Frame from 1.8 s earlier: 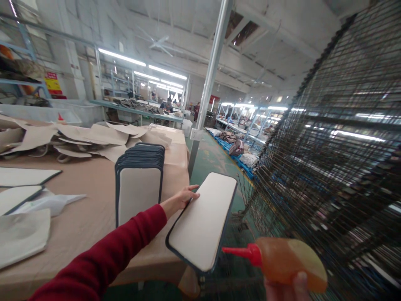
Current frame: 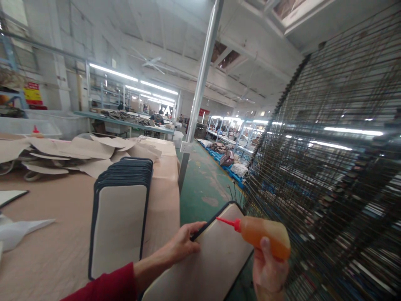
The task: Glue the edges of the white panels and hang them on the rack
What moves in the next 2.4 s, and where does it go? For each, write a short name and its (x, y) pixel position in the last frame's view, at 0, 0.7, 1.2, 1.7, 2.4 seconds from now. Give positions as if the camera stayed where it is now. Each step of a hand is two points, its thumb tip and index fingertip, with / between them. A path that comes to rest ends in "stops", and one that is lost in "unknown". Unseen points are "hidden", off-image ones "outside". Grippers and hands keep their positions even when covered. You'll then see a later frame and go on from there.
amber glue bottle with red nozzle: (262, 235) (274, 251) (270, 267) (267, 255) (284, 273)
white panel with navy edging: (207, 263) (199, 257) (195, 259) (202, 245) (204, 226)
left hand: (197, 251)/(210, 225) (190, 244)/(203, 221) (191, 236)/(196, 212) (193, 222)/(191, 205) (192, 214)/(192, 201)
right hand: (264, 237)/(270, 234) (277, 251)/(284, 251) (271, 275)/(274, 265) (268, 256)/(273, 244) (286, 274)/(291, 261)

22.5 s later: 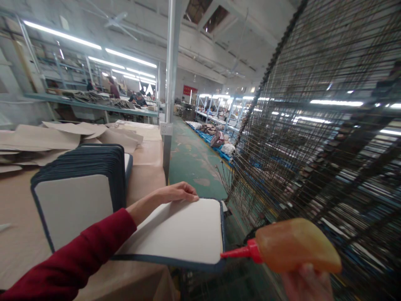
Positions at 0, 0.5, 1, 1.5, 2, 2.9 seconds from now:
amber glue bottle with red nozzle: hidden hidden hidden (286, 236) (280, 226) (271, 229)
white panel with navy edging: (172, 232) (168, 234) (170, 236) (171, 238) stops
left hand: (200, 199)/(194, 204) (195, 193)/(192, 199) (193, 191)/(188, 196) (191, 192)/(185, 198) (190, 192)/(184, 198) (193, 188)/(187, 193)

